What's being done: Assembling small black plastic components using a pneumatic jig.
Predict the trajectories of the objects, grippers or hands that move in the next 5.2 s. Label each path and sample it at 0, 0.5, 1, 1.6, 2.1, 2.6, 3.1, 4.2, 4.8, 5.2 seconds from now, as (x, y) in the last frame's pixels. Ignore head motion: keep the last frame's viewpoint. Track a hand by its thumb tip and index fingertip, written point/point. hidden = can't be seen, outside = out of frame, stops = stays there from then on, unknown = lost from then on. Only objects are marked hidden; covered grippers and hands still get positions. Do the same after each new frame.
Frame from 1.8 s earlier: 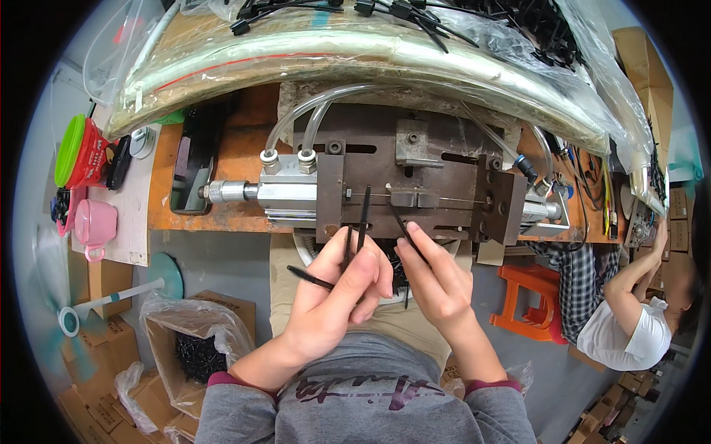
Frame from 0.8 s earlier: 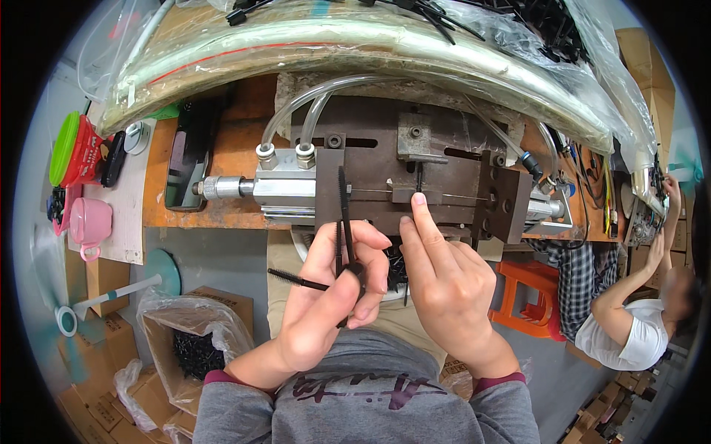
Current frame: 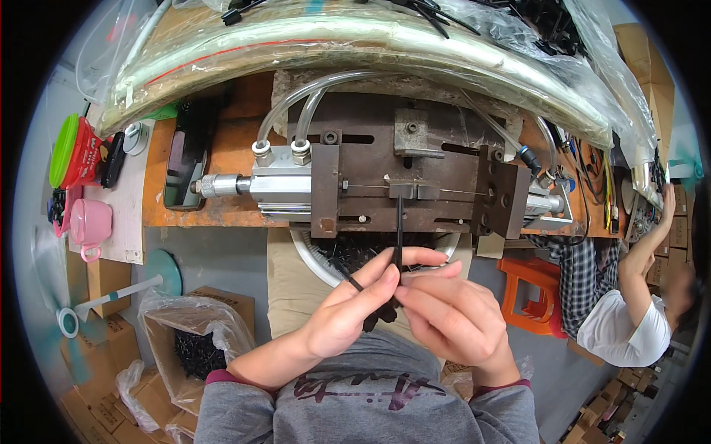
small bunch of black mascara wands: (375, 305) (333, 281) (358, 278) hidden hidden hidden hidden hidden hidden hidden
black mascara wand: (399, 239) (420, 247) (414, 178) hidden hidden hidden hidden hidden hidden hidden
black mascara wand: hidden hidden hidden (429, 231) (415, 178) hidden hidden hidden hidden hidden
black mascara wand: hidden hidden hidden (331, 272) (342, 256) (401, 248) (414, 176) hidden hidden hidden
handful of black mascara wands: hidden hidden hidden hidden hidden hidden outside (519, 262) (520, 275) (490, 280)
left hand: (396, 264)/(437, 256) (360, 263)/(380, 261) (355, 269)/(384, 271) (346, 268)/(370, 238) (369, 280)/(384, 247) (383, 295)/(388, 258) (407, 256)/(408, 240) (395, 264)/(412, 244) (410, 261)/(420, 230) (427, 284)/(445, 259)
right hand: (405, 306)/(404, 287) (422, 268)/(426, 245) (426, 259)/(420, 236) (424, 266)/(430, 249) (418, 257)/(419, 239) (434, 2)/outside (409, 15)/(408, 9) (483, 234)/(513, 226) (484, 275)/(507, 260) (445, 297)/(464, 267)

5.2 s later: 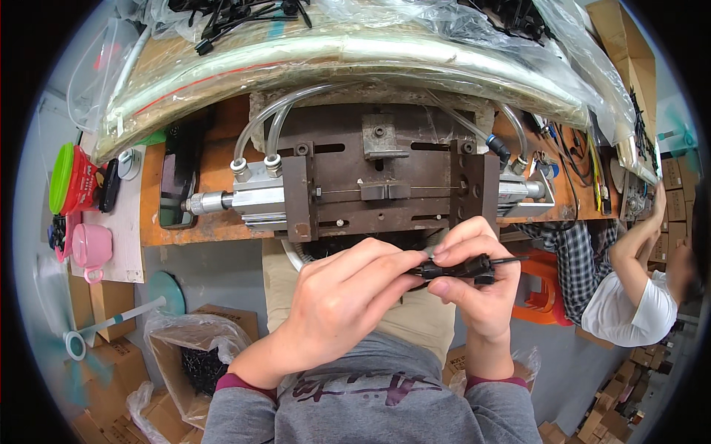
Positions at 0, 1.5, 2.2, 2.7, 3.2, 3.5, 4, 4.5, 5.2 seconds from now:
handful of black mascara wands: (467, 270) (503, 283) (467, 274) (448, 307) (451, 299) (429, 289) (473, 253) (468, 258) hidden
black mascara wand: hidden hidden (387, 254) (304, 241) hidden hidden hidden hidden hidden
left hand: (406, 279)/(419, 253) (388, 251)/(389, 233) (377, 306)/(381, 281) (323, 312)/(305, 286) (206, 143)/(199, 110) (394, 340)/(407, 302) (382, 265)/(393, 241) (380, 254)/(389, 233) (384, 257)/(389, 235)
right hand: (424, 291)/(439, 260) (477, 264)/(493, 257) (437, 257)/(450, 255) (429, 283)/(440, 283) (430, 275)/(447, 281) (418, 279)/(419, 272) (459, 244)/(460, 232) (447, 252)/(462, 250) (444, 256)/(469, 226)

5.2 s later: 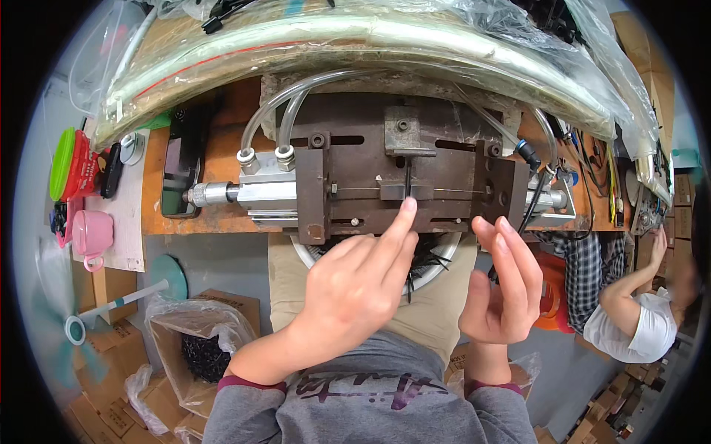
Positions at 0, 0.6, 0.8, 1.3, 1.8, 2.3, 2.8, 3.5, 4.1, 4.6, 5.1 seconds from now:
black mascara wand: (408, 180) (407, 179) (383, 223) (376, 254) (376, 259) (402, 298) hidden hidden hidden hidden hidden
black mascara wand: (522, 222) (452, 218) (409, 185) (408, 179) hidden hidden hidden hidden hidden hidden hidden
small black brush tip: hidden hidden hidden hidden hidden hidden hidden (442, 292) (432, 294) (430, 296) (425, 292)
left hand: (399, 260)/(407, 238) (399, 259)/(407, 237) (370, 283)/(373, 260) (357, 315)/(363, 289) (351, 323)/(353, 298) (382, 358)/(392, 346) unknown
right hand: (464, 265)/(495, 239) (436, 265)/(448, 251) (418, 263)/(420, 244) (413, 256)/(414, 237) (421, 264)/(424, 251) (434, 239)/(423, 240) (527, 250)/(502, 236) (454, 295)/(442, 276) (439, 293)/(432, 281) (435, 295)/(430, 282) (432, 292)/(426, 279)

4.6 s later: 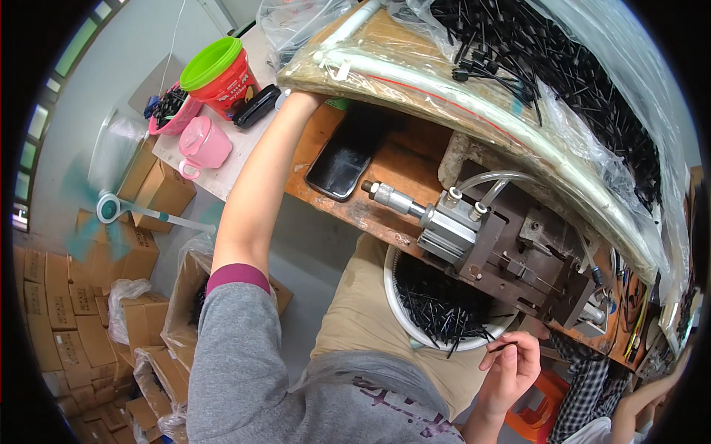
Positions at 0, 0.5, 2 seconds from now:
small black brush tip: (501, 347) (497, 344) (483, 327)
left hand: (345, 70)/(337, 49) (351, 79)/(345, 55) (342, 180)/(351, 133)
right hand: (506, 348)/(504, 338) (503, 345)/(501, 336) (493, 325)/(493, 316)

